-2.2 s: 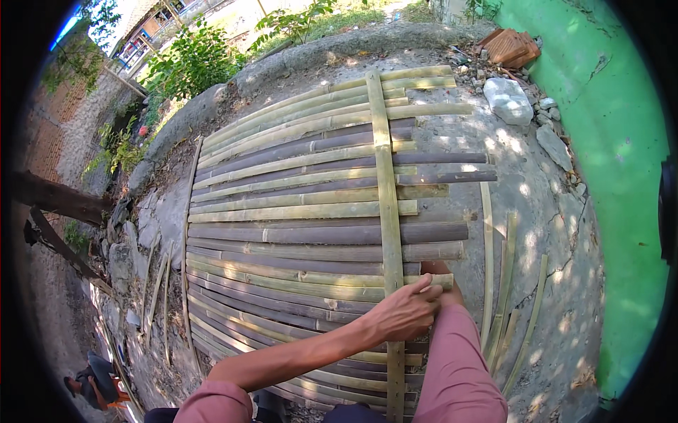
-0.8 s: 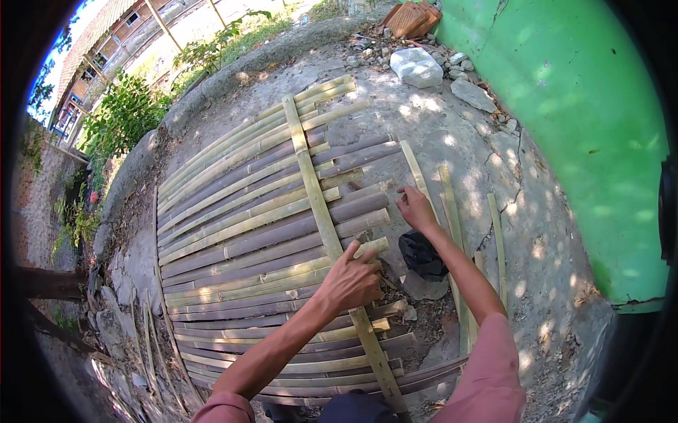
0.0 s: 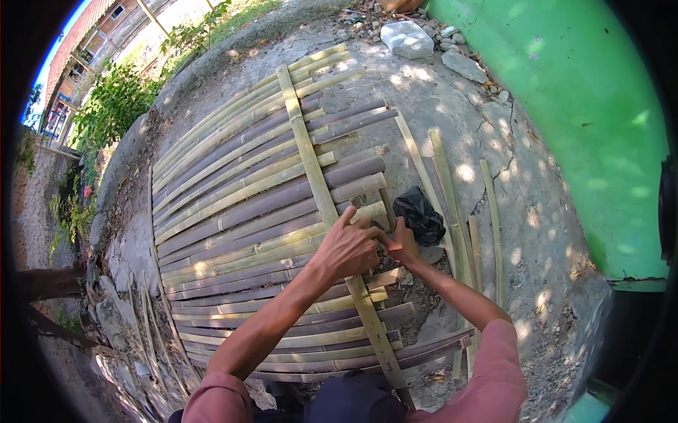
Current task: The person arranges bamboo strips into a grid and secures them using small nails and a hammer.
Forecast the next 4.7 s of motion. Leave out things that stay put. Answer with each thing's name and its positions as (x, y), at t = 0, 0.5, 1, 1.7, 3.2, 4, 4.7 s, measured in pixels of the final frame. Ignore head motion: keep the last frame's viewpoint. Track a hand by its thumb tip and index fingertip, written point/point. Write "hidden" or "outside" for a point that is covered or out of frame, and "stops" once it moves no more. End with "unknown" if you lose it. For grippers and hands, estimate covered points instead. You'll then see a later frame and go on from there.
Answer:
bamboo slat panel: (265, 222) (274, 231) (269, 242) (273, 246) (269, 240) (272, 243) (274, 244)
left hand: (371, 256)/(358, 254) (384, 263)/(375, 259) stops
right hand: (374, 233)/(389, 228) (372, 251)/(377, 236) (375, 249)/(382, 235) (381, 244)/(387, 232) (368, 203)/(373, 193) (371, 199)/(377, 193) (378, 205)/(382, 201)

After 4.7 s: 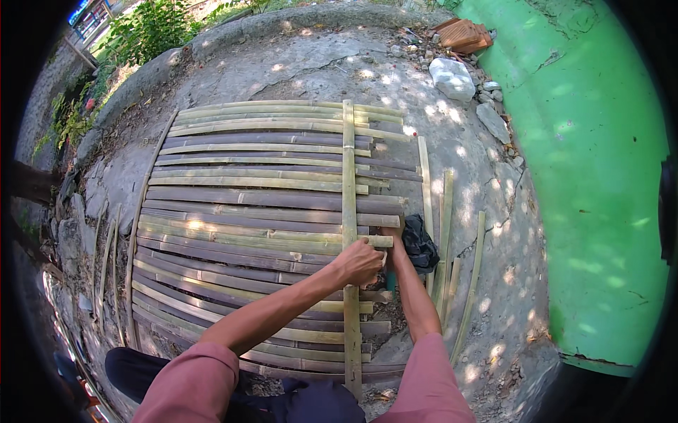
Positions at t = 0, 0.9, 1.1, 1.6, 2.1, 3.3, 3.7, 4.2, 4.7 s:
hammer with teal grip: (390, 269) (390, 269) (390, 269) (393, 263) (412, 282) (310, 218) (221, 202) (238, 50) (501, 34)
left hand: (370, 276)/(363, 270) (367, 274)/(366, 267) (369, 275)/(373, 266) (311, 286)/(313, 260) (295, 294)/(290, 253) (292, 314)/(293, 255) unknown
right hand: (375, 220)/(379, 218) (386, 243)/(393, 224) (390, 250)/(403, 232) (400, 244)/(402, 243) (423, 287)/(433, 285) (372, 236)/(394, 228) (301, 211)/(318, 200) (341, 85)/(366, 59) (545, 100)/(564, 95)

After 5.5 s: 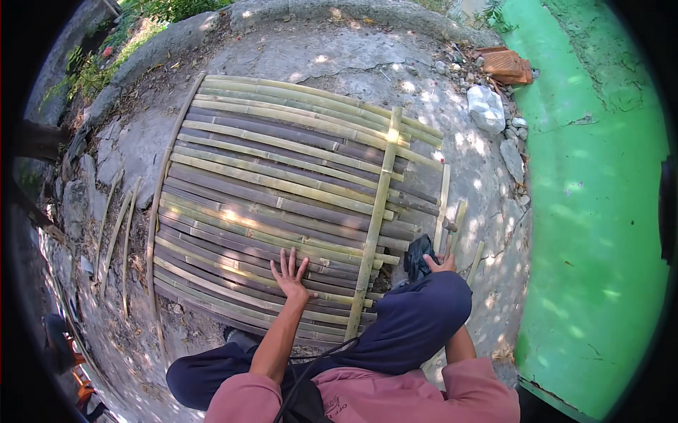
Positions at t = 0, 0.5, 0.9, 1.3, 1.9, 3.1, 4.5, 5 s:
black plastic bag: (420, 257) (420, 257) (436, 243) (441, 240) stops
hammer with teal grip: (447, 245) (452, 236) (472, 222) (473, 252) (412, 237) (415, 227) (441, 285) (442, 291)
left hand: (317, 298)/(307, 258) (309, 302)/(294, 264) (312, 296)/(300, 257) (325, 289)/(311, 249) (367, 258)/(341, 225) unknown
right hand: (429, 257)/(445, 255) (437, 249)/(445, 248) (456, 230)/(462, 231) (470, 251)/(469, 254) (417, 238)/(419, 232) (407, 233)/(408, 225) (438, 287)/(443, 282) (448, 249)/(448, 240)

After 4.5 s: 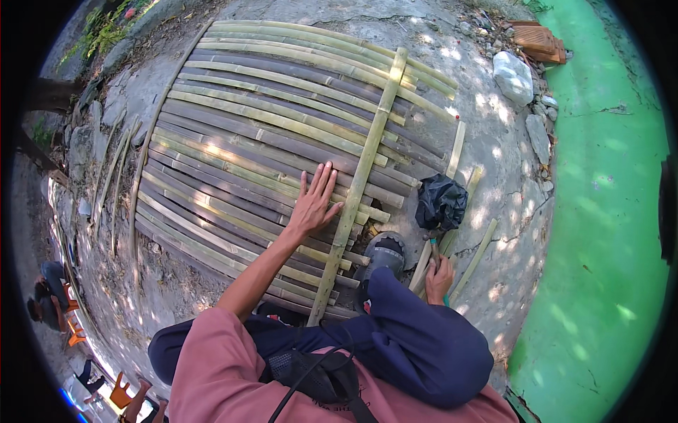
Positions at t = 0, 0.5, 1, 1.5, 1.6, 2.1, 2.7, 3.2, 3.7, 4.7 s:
left hand: (343, 204)/(335, 170) (352, 204)/(348, 175) (341, 197)/(342, 187) stops
right hand: (434, 261)/(440, 258) (449, 215)/(451, 204) (437, 206)/(443, 192) (462, 208)/(459, 200) (474, 208)/(474, 199) (455, 202)/(464, 191) (460, 185)/(467, 180) (448, 186)/(452, 188) (464, 190)/(463, 194) (374, 184)/(372, 185)

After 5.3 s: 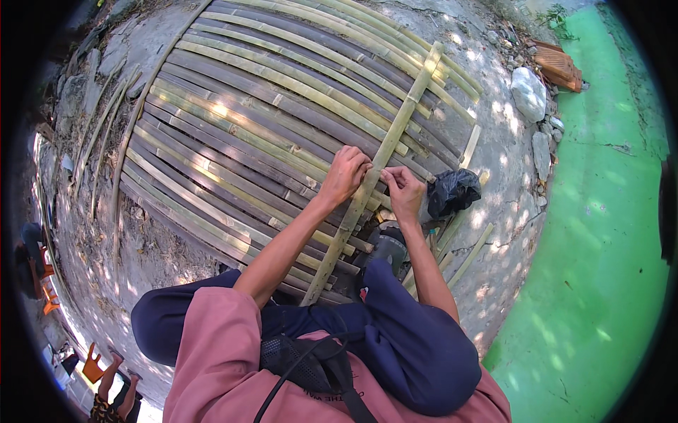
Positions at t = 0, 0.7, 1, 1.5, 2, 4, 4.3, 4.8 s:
hammer with teal grip: (439, 258) (439, 258) (439, 258) (434, 248) (421, 240) (394, 199) (405, 199) (404, 198)
left hand: (370, 167)/(368, 163) (377, 177)/(375, 167) (378, 175)/(376, 169) (382, 177)/(375, 171) stops
right hand: (388, 171)/(389, 171) (380, 175)/(382, 171) (381, 175)/(385, 169) (431, 250)/(439, 241) (419, 242)/(422, 233) (397, 208)/(405, 196) (403, 204)/(407, 195) (400, 202)/(405, 196)

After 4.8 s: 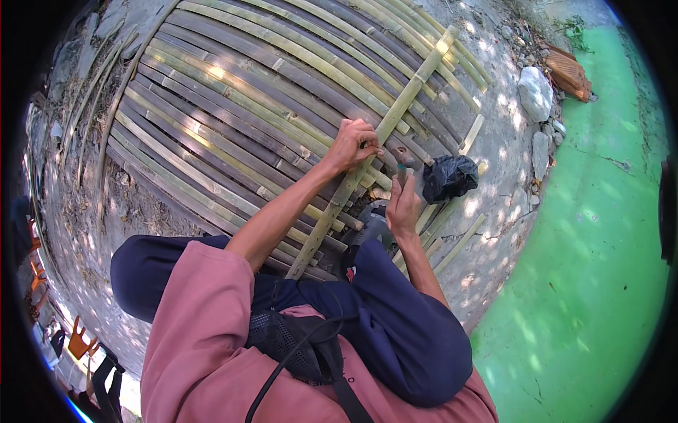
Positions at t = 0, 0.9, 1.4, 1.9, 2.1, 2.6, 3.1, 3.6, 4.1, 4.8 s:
hammer with teal grip: (403, 178) (411, 177) (403, 184) (421, 179) (405, 180) (400, 178) (397, 179) (409, 185) (404, 178) (423, 188)
small nail: (379, 151) hidden hidden hidden hidden (359, 147) (373, 148) hidden hidden hidden
left hand: (381, 155)/(373, 148) (377, 165)/(376, 133) (377, 170)/(366, 118) (377, 171)/(365, 118) (380, 170)/(369, 116) (379, 156)/(382, 145) (380, 153)/(377, 148) (381, 169)/(371, 113) stops

